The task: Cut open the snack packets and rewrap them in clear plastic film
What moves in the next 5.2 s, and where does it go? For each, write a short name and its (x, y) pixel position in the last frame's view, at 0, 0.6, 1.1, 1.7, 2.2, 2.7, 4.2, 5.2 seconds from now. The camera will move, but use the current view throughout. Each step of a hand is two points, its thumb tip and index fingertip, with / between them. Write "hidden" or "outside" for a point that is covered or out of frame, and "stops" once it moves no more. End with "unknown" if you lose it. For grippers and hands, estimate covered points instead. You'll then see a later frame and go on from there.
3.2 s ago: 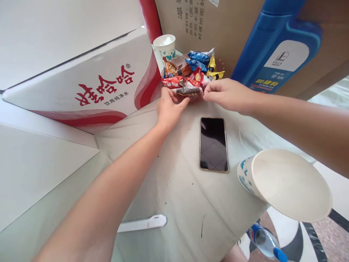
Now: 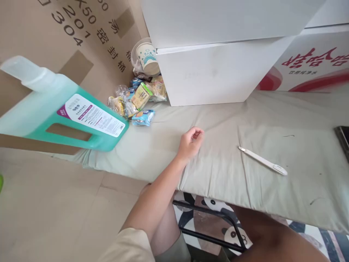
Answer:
clear plastic bowl: (145, 58) (145, 58) (145, 58) (145, 58) (134, 66) (173, 130) (268, 110) (268, 110)
white paper cup with teal print: (149, 58) (149, 58) (149, 58) (149, 58) (134, 63) (183, 122) (211, 107) (212, 109)
light blue biscuit packet: (143, 117) (143, 117) (143, 117) (143, 117) (143, 117) (143, 117) (143, 117) (153, 117)
left hand: (203, 133)/(203, 136) (189, 125)/(188, 128) (193, 119)/(192, 123) (133, 117)/(146, 109) (133, 116)/(144, 109) unknown

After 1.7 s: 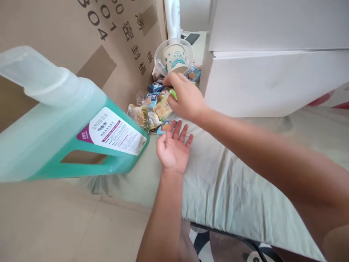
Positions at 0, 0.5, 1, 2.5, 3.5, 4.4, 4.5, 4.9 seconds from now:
clear plastic bowl: (174, 58) (162, 68) (275, 171) outside stops
white paper cup with teal print: (176, 58) (162, 64) (275, 155) (271, 124) (277, 128) stops
light blue biscuit packet: (166, 127) (166, 127) (166, 127) (166, 127) (180, 128) (209, 137) stops
green-edged cracker packet: (165, 106) (165, 106) (165, 106) (165, 106) (165, 106) (165, 106) (170, 101) (176, 100)
clear plastic film: hidden hidden hidden (195, 107) (195, 107) (195, 107) (195, 107) (203, 105)
right hand: (175, 95)/(165, 86) (173, 64)/(173, 64) (316, 193)/(317, 199) (338, 163)/(342, 151) (292, 168)/(300, 160) (280, 167)/(280, 159) (279, 167)/(279, 159) (281, 166)/(282, 160)

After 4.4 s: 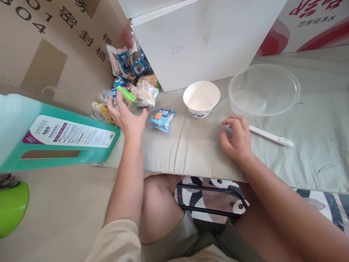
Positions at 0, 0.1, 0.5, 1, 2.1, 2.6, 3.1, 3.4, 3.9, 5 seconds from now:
green-edged cracker packet: (127, 95) (124, 92) (131, 89) (158, 100) (191, 98) stops
yellow cake packet: (146, 92) (146, 92) (146, 89) (196, 102) (196, 102) (196, 102) (196, 102) (205, 98) (231, 131) (233, 144)
mint green snack packet: (151, 98) (151, 98) (147, 93) (189, 108) (189, 108) (189, 108) (189, 108) (198, 102) (202, 131) (220, 138)
clear plastic film: (146, 94) (146, 94) (147, 90) (195, 103) (195, 103) (195, 103) (195, 103) (204, 100) (227, 131) (235, 144)
film-wrapped bundle of yellow and blue snacks: (104, 108) (104, 108) (104, 108) (104, 108) hidden hidden (152, 112) stops
left hand: (149, 111)/(126, 92) (152, 110)/(133, 85) (149, 99)/(140, 81) (161, 118)/(151, 89) unknown
right hand: (225, 132)/(221, 125) (224, 132)/(220, 126) (225, 131)/(222, 126) (226, 133)/(222, 127) (222, 134)/(218, 132) (218, 133)/(213, 130) (220, 134)/(216, 128) (231, 134)/(226, 129) (243, 132)/(232, 123) (233, 158)/(245, 116)

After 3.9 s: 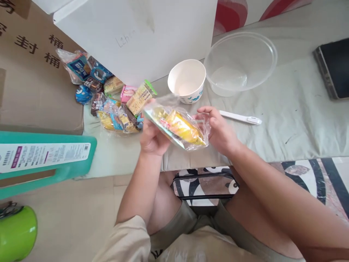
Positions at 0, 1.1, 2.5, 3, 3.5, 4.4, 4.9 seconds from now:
white utility knife: (237, 117) (237, 117) (237, 117) (237, 117) (235, 116) (208, 130) (205, 128)
yellow cake packet: (183, 127) (191, 139) (190, 127) (191, 122) (192, 127) (190, 114) (184, 111)
mint green snack packet: (165, 129) (186, 132) (187, 137) (189, 132) (185, 129) (184, 120) (180, 118)
clear plastic film: (179, 127) (193, 138) (191, 132) (192, 126) (192, 128) (190, 116) (185, 113)
right hand: (203, 123)/(196, 115) (195, 152)/(204, 105) (194, 141)/(194, 141) (196, 131)/(197, 130) (234, 120)/(234, 109) (208, 134)/(202, 133) (204, 133)/(200, 138)

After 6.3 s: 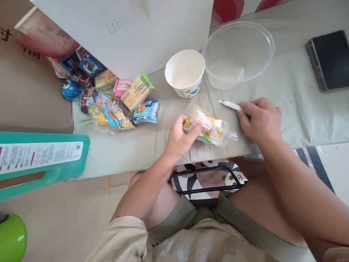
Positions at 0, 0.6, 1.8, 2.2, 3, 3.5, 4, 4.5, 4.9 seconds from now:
white utility knife: (237, 108) (270, 101) stops
yellow cake packet: (208, 125) (199, 119) (204, 125) (204, 125) (204, 125) (209, 118) (215, 111) (264, 29) (253, 48)
mint green snack packet: (204, 137) (198, 132) (203, 137) (202, 141) (202, 140) (203, 134) (224, 121) (275, 53) (218, 61)
clear plastic film: (209, 127) (195, 122) (189, 129) (197, 140) (192, 139) (191, 145) (193, 134) (210, 131) (201, 136)
left hand: (200, 124)/(188, 126) (173, 115)/(170, 104) (160, 109)/(153, 114) (174, 151)/(170, 153) (178, 136)/(174, 123) (189, 134)/(188, 123) (174, 130)/(166, 113) (179, 131)/(173, 115) (180, 132)/(176, 113)
right hand: (242, 112)/(238, 108) (228, 126)/(224, 131) (225, 139)/(217, 145) (220, 148)/(209, 140) (214, 144)/(206, 146) (215, 136)/(200, 126) (228, 125)/(223, 113) (324, 35)/(306, 3) (285, 96)/(292, 69)

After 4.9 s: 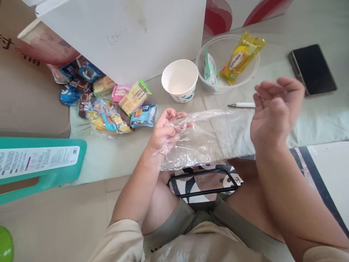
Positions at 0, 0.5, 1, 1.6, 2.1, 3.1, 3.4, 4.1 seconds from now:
clear plastic film: (196, 138) (209, 126) (203, 128) (208, 124) (212, 129) (214, 139) (212, 144) (212, 148)
left hand: (176, 135)/(172, 117) (177, 129)/(173, 108) (178, 121)/(165, 107) (179, 122)/(177, 121) (179, 121)/(173, 121) (173, 140)/(180, 136) (169, 149)/(177, 154) (176, 174)/(180, 177)
right hand: (270, 101)/(275, 76) (228, 111)/(227, 114) (241, 107)/(241, 109) (240, 112)/(240, 112) (247, 117)/(250, 116) (254, 125)/(246, 128) (250, 125)/(245, 128) (252, 139)/(240, 142)

